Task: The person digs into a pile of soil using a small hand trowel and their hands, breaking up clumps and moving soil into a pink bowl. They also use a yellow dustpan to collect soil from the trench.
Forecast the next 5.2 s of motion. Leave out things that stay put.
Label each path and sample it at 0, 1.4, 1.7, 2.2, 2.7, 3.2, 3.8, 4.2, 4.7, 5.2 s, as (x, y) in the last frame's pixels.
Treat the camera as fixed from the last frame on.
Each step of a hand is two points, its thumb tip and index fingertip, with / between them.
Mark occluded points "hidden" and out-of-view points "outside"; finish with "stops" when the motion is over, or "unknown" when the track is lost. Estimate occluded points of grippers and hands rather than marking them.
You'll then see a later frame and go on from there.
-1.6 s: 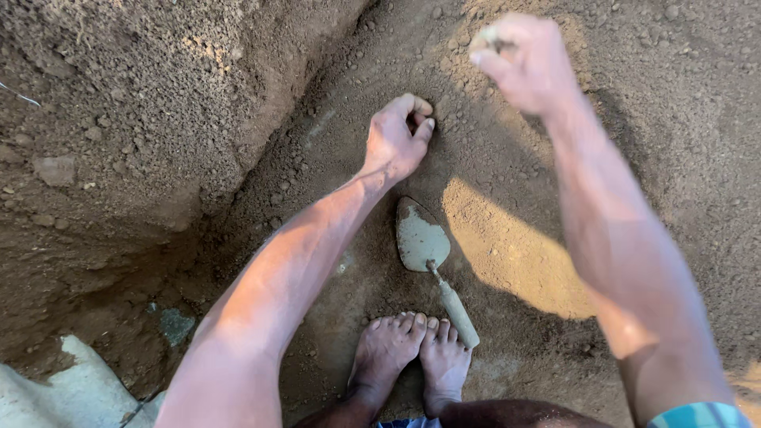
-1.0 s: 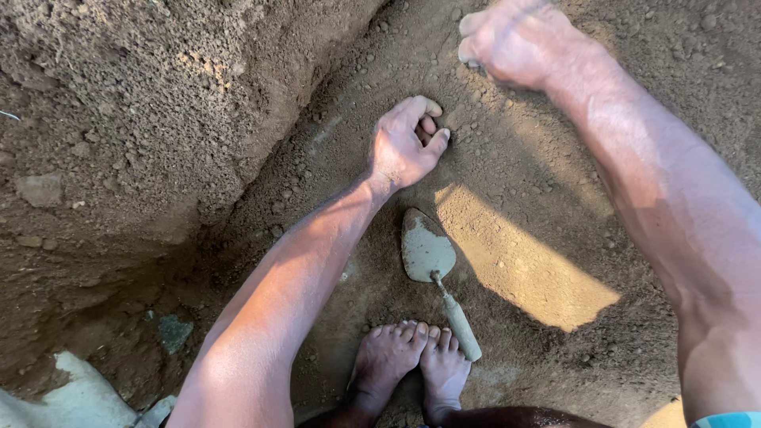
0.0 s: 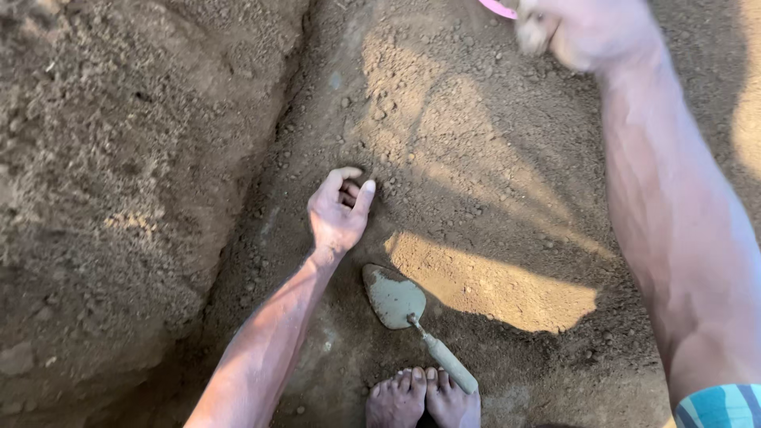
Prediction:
small hand trowel: (409, 315) (409, 315) (409, 315) (409, 315) (409, 315) (409, 315) (348, 260) (480, 247) (414, 302) (467, 293)
left hand: (374, 183)/(360, 172) (380, 125)/(374, 131) (389, 132)/(378, 129) (394, 131)/(382, 124) (393, 134)/(379, 126) (392, 126)/(376, 106) (451, 120)/(422, 99) (598, 201)/(556, 165) (515, 140)/(502, 122) (433, 207)/(443, 184)
right hand: (434, 381)/(435, 371) outside outside (525, 95)/(523, 99) (556, 56)/(544, 56) (453, 273)/(466, 260) (373, 293)/(368, 296) (492, 273)/(482, 270) (447, 339)/(438, 332) (478, 330)/(466, 326)

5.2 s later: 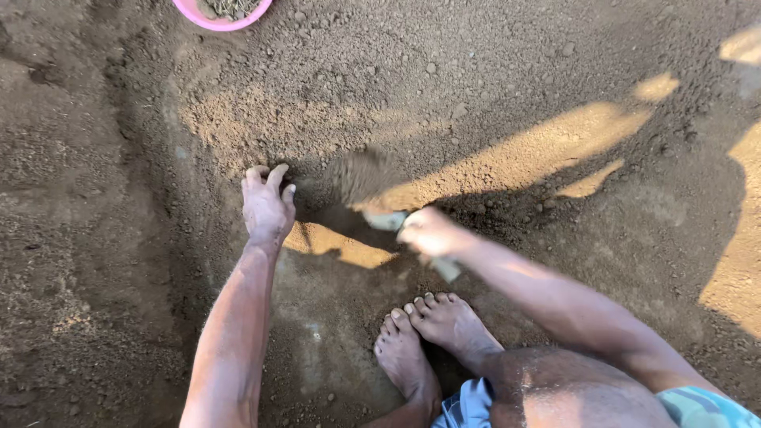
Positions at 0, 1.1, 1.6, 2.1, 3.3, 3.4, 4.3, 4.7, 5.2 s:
small hand trowel: (398, 224) (533, 183) (468, 295) (569, 165) (353, 278) (346, 280) (359, 279) (345, 283) (356, 214)
left hand: (291, 189)/(284, 168) (340, 132)/(327, 130) (334, 132)/(328, 134) (317, 150)/(319, 147) (242, 243)/(242, 242) (253, 238)/(254, 235) (339, 134)/(336, 136) (299, 153)/(298, 153) (218, 246)/(217, 249)
right hand: (406, 247)/(401, 250) (535, 215)/(532, 219) (489, 303)/(492, 306) (429, 318)/(420, 303) (369, 291)/(377, 293) (367, 287)/(375, 290) (377, 309)/(383, 301) (358, 306)/(365, 306) (372, 231)/(367, 233)

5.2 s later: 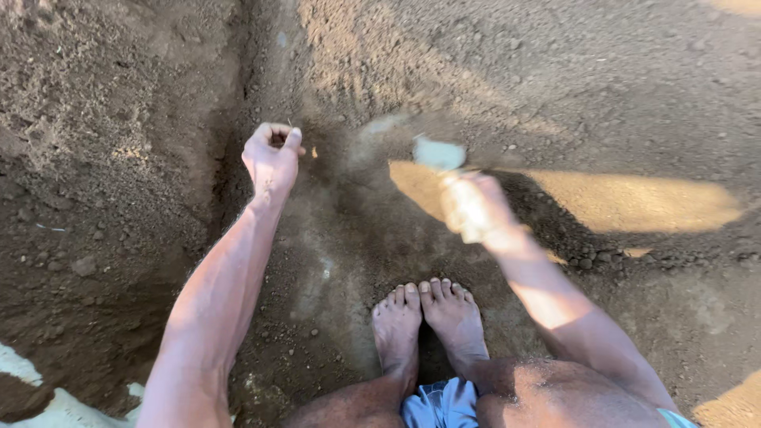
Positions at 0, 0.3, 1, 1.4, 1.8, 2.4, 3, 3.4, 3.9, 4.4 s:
small hand trowel: (445, 163) (641, 129) (446, 219) (490, 205) (539, 253) (553, 239) stops
left hand: (296, 131)/(294, 134) (312, 143)/(311, 146) (381, 149)/(378, 145) (383, 109)/(379, 106) (487, 69)/(484, 68) (498, 96)/(497, 95) (523, 117)/(520, 116) (532, 135)/(528, 135) (523, 138)/(519, 137) (520, 136)/(515, 136)
right hand: (451, 187)/(445, 187) (633, 158)/(618, 159) (462, 234)/(454, 239) (496, 226)/(487, 230) (561, 262)/(563, 258) (622, 174)/(624, 178) (651, 204)/(654, 203) (664, 195)/(647, 202) (668, 206)/(666, 206) (658, 221)/(654, 217)

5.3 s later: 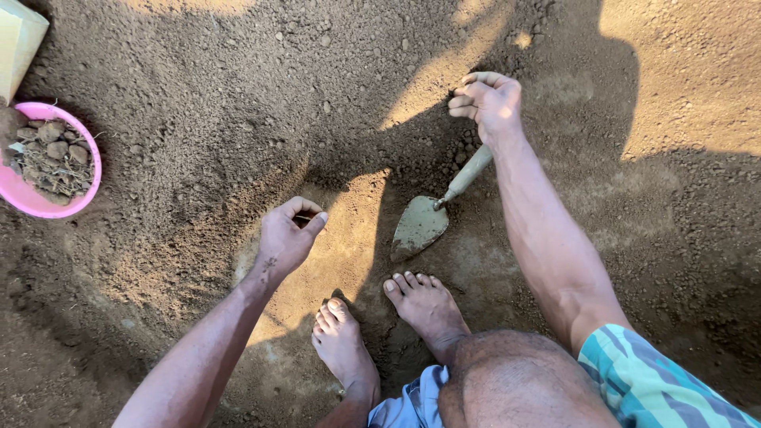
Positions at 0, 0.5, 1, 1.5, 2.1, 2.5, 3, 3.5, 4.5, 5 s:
small hand trowel: (435, 208) (435, 208) (435, 208) (435, 208) (435, 208) (435, 208) (435, 208) (435, 208) (435, 208) (450, 216)
left hand: (323, 218)/(322, 219) (322, 217)/(322, 219) (319, 212)/(316, 211) (130, 197)/(130, 192) (115, 234)/(101, 227) (105, 278)/(101, 262) (200, 266)/(194, 254) (240, 267)/(241, 255) (175, 320)/(166, 318) (136, 310)/(97, 311)
right hand: (465, 80)/(462, 76) (470, 97)/(466, 95) (433, 116)/(431, 117) (326, 239)/(326, 239) (280, 302)/(283, 303) (54, 217)/(45, 212) (269, 329)/(237, 314) (293, 335)/(265, 317) (286, 334)/(264, 321) (303, 337)/(280, 321)

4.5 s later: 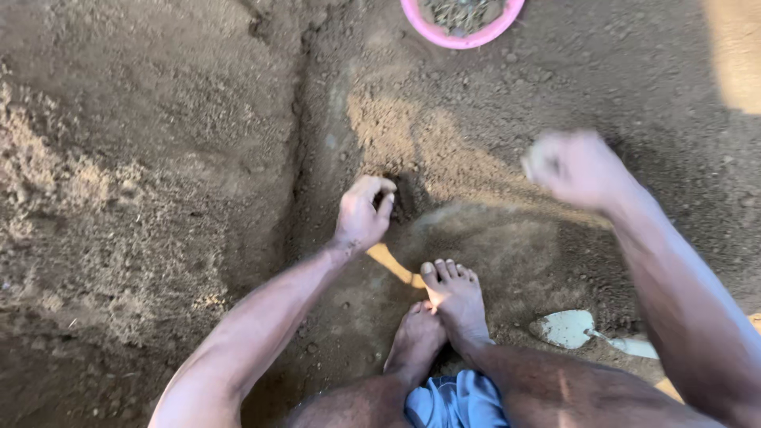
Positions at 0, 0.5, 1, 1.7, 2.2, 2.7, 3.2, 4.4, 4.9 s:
small hand trowel: (587, 332) (594, 344) (463, 298) (467, 290) (462, 286) (446, 272) (383, 253) (499, 225) (411, 265)
left hand: (389, 196)/(391, 189) (383, 159)/(363, 126) (518, 152)/(516, 135) (682, 114)/(673, 102) (677, 100)/(673, 100) (541, 9)/outside (392, 3)/outside (614, 86)/(627, 80) (439, 111)/(433, 99)
right hand: (431, 294)/(430, 268) (430, 307)/(429, 279) (504, 314)/(508, 313) (494, 320)/(507, 313) (495, 312)/(502, 304) (475, 293)/(482, 286) (399, 279)/(400, 267) (517, 255)/(507, 246) (427, 283)/(421, 280)

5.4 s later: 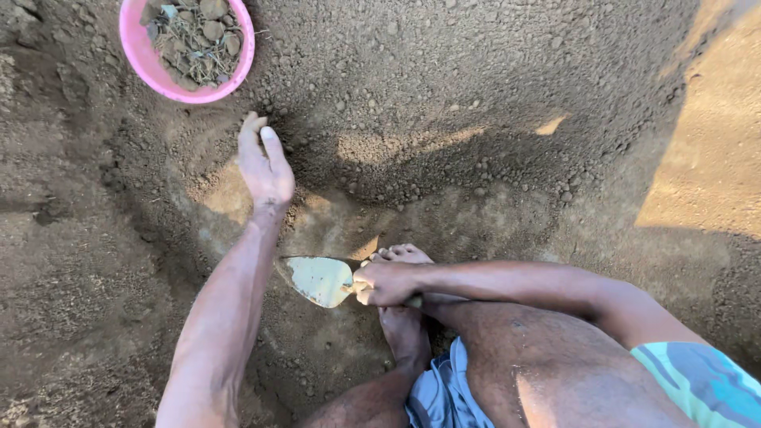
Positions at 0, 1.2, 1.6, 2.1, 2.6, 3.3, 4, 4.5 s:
small hand trowel: (342, 287) (405, 257) (402, 248) stops
left hand: (266, 131)/(260, 119) (337, 130)/(331, 115) (355, 129)/(349, 114) (354, 129)/(349, 116) (354, 129)/(350, 115) (358, 128)/(354, 114) (366, 118)/(363, 107) (363, 119)/(362, 107)
right hand: (362, 300)/(361, 288) (428, 246)/(431, 239) (451, 186)/(449, 181) (465, 141)/(459, 143) (451, 93)/(453, 91) (489, 54)/(483, 57) (498, 12)/(495, 8) (500, 2)/(498, 2)

